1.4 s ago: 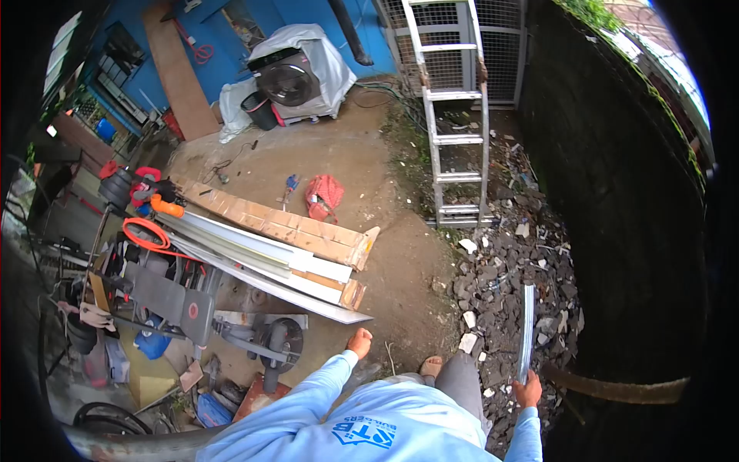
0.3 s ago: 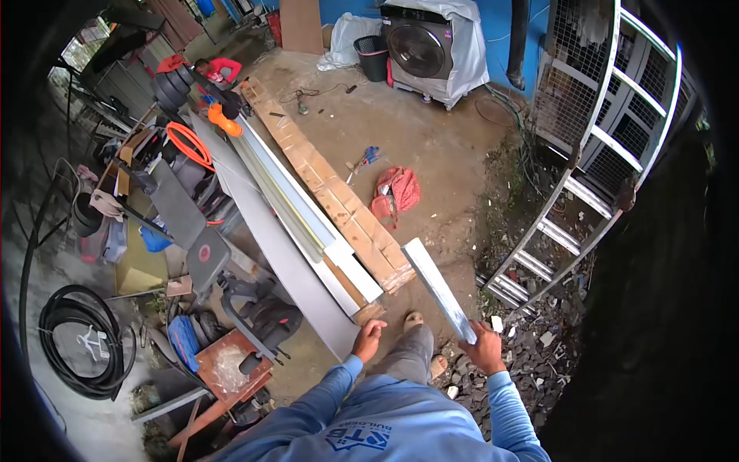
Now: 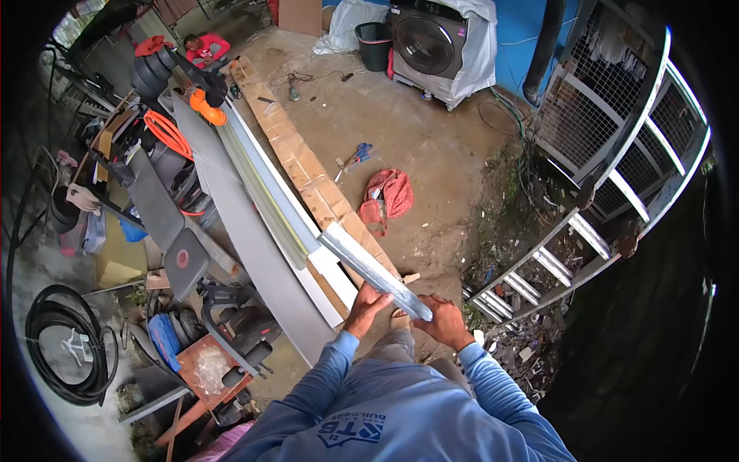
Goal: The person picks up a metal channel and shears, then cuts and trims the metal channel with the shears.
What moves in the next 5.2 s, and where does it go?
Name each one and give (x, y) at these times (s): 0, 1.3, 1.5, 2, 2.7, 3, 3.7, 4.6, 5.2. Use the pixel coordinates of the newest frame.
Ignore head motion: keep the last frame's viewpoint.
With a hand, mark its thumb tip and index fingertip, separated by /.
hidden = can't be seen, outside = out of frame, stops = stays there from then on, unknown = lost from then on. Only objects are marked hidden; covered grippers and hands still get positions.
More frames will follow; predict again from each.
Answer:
silver metal channel: (374, 271) (367, 191) (364, 188) (354, 179) (390, 231) (391, 222) (318, 120) (288, 85) (283, 72)
shears with red and blue handles: (354, 157) (354, 157) (354, 157) (354, 157) (354, 157) (353, 156) (325, 113) (301, 96) (295, 80)
left hand: (390, 294)/(385, 268) (377, 196)/(373, 199) (373, 191)/(371, 199) (358, 178)/(358, 190) (396, 216)/(404, 232) (395, 209)/(403, 223) (328, 114)/(324, 126) (309, 87)/(302, 87) (304, 73)/(301, 75)
right hand: (413, 325)/(419, 298) (479, 165)/(480, 162) (439, 143)/(438, 143) (389, 137)/(389, 140) (362, 158)/(362, 155) (360, 154)/(360, 154) (336, 112)/(338, 114) (302, 88)/(298, 102) (302, 71)/(295, 85)

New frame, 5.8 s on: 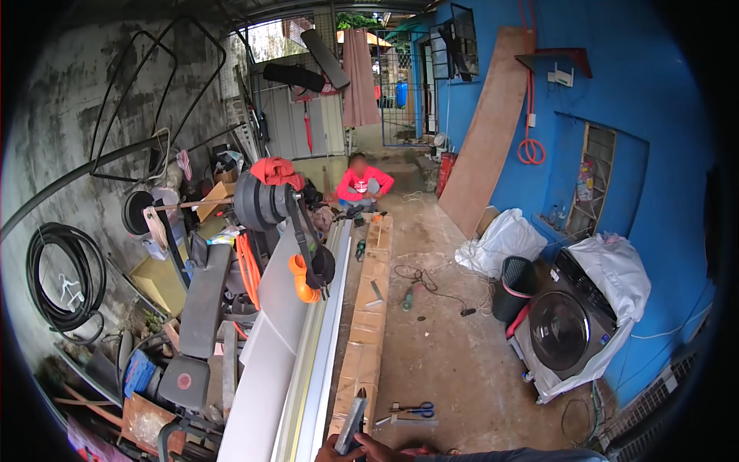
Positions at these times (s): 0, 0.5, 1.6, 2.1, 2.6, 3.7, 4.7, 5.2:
silver metal channel: (350, 427) (365, 424) (367, 396) (364, 399) (380, 416) (362, 399) (355, 413) (358, 417)
shears with red and blue handles: (358, 418) (372, 424) (432, 402) (429, 396) (434, 375) (421, 408) (414, 412) (420, 415)
left hand: (363, 447)/(355, 435) (374, 448)/(357, 438) (357, 403)/(359, 407) (372, 418)/(356, 399) (390, 427)/(370, 409) (357, 403)/(359, 409) (366, 412)/(355, 407) (370, 419)/(358, 408)
right hand: (354, 436)/(337, 449) (364, 438)/(353, 443) (439, 433)/(439, 413) (424, 427)/(426, 418) (412, 400)/(411, 393) (427, 434)/(427, 415) (423, 436)/(423, 411) (425, 434)/(428, 418)

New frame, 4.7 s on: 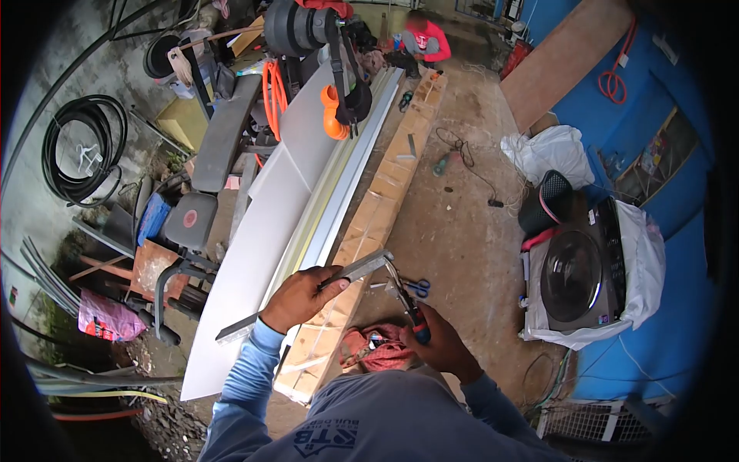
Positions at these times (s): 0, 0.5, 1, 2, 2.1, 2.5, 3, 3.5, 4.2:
silver metal channel: (335, 280) (337, 285) (334, 288) (331, 311) (335, 316) (364, 309) (346, 279) (343, 288) (347, 289)
shears with red and blue handles: (405, 299) (411, 305) (410, 310) (423, 285) (425, 288) (441, 276) (414, 307) (405, 310) (402, 310)
left hand: (347, 283)/(340, 271) (349, 293)/(342, 273) (349, 296)/(340, 271) (353, 320)/(367, 302) (359, 324)/(372, 305) (375, 324)/(377, 286) (348, 301)/(345, 285) (344, 302)/(345, 287) (346, 310)/(343, 298)
right hand: (404, 335)/(416, 302) (407, 333)/(418, 312) (403, 339)/(417, 316) (399, 302)/(395, 300) (402, 304)/(396, 303) (412, 305)/(406, 298) (412, 342)/(425, 315) (404, 345)/(418, 315) (400, 342)/(416, 332)

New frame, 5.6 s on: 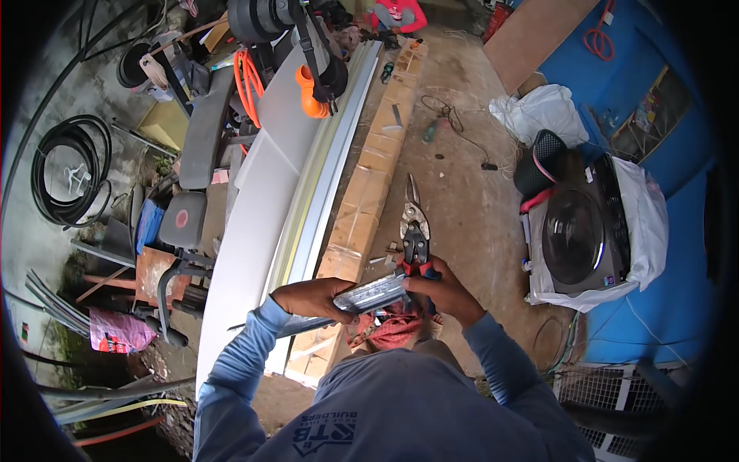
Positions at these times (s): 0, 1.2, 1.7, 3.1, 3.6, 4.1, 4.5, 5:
silver metal channel: (352, 301) (267, 261) (294, 266) (327, 263) (317, 257) (265, 252) (265, 260) (263, 262)
shears with red and blue handles: (415, 239) (403, 287) (395, 276) (394, 279) (418, 267) (409, 265) (385, 283) (383, 290)
left hand: (357, 322)/(367, 303) (323, 264)/(323, 228) (335, 271)/(319, 233) (339, 273)/(334, 255) (337, 274)/(316, 235) (314, 255)/(323, 238) stops
right hand: (404, 280)/(399, 264) (402, 313)/(410, 285) (393, 303)/(402, 270) (389, 309)/(400, 285) (416, 305)/(423, 289) (406, 307)/(415, 289) (385, 327)/(393, 303) (377, 329)/(386, 323)

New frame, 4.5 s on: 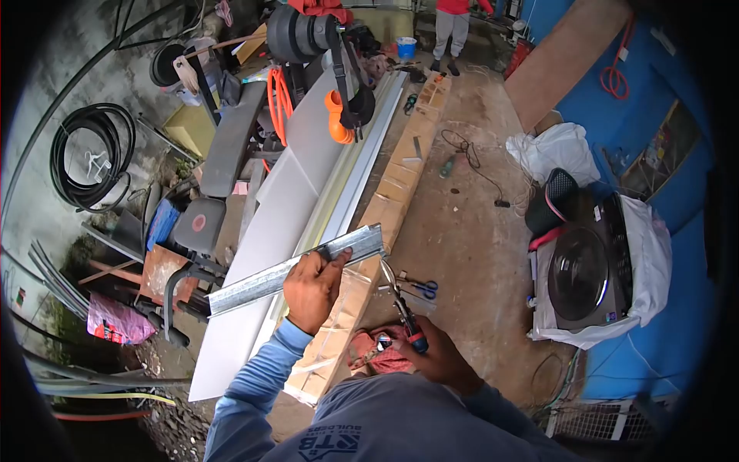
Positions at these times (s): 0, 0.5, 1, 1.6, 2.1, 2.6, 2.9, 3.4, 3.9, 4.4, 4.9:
silver metal channel: (294, 271) (292, 273) (294, 280) (288, 272) (287, 269) (298, 269) (294, 272) (299, 281) (303, 286) (301, 298) (257, 335)
shears with red and blue handles: (402, 304) (400, 309) (397, 306) (395, 303) (396, 301) (397, 290) (395, 301) (397, 304) (399, 302) (398, 309) (353, 323)
left hand: (338, 266)/(347, 252) (339, 268)/(351, 256) (342, 273)/(351, 259) (330, 271)/(344, 251) (330, 266)/(347, 250) (341, 269)/(347, 251) (340, 271)/(350, 254) (347, 278)/(356, 260) (353, 282)/(359, 268) (353, 294)/(358, 281) (302, 323)/(304, 312)
right hand: (398, 343)/(407, 323) (392, 344)/(399, 340) (390, 338)/(396, 333) (394, 342)/(402, 333) (393, 334)/(403, 331) (397, 326)/(409, 313) (389, 335)/(401, 328) (392, 334)/(405, 326) (393, 331)/(405, 324) (393, 339)/(401, 328) (353, 353)/(364, 337)

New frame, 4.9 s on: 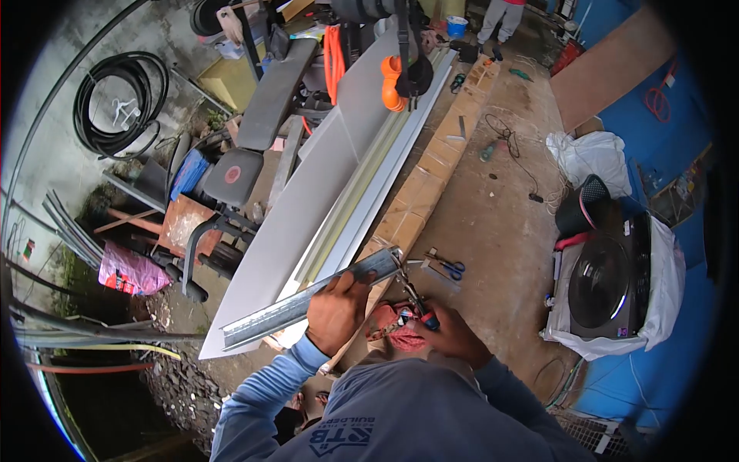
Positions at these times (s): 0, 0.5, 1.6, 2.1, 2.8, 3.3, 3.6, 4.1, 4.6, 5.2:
silver metal channel: (312, 299) (267, 372) (261, 361) (233, 359) (219, 371) (210, 417) (210, 446) outside outside outside
shears with red and blue handles: (412, 295) (352, 327) (309, 320) (260, 322) (235, 343) (217, 389) (214, 417) (204, 448) (179, 458) (145, 422)
left hand: (365, 290)/(369, 277) (308, 344)/(304, 332) (273, 345)/(269, 337) (230, 346)/(235, 344) (222, 371)/(226, 367) (212, 417)/(215, 416) (210, 446)/(215, 442) outside outside outside
right hand: (410, 326)/(420, 310) (361, 353)/(363, 330) (326, 340)/(324, 318) (277, 334)/(274, 313) (255, 356)/(254, 335) (235, 398)/(224, 379) (228, 423)/(216, 407) (215, 450)/(204, 440) (184, 459)/(183, 450) (150, 426)/(151, 421)

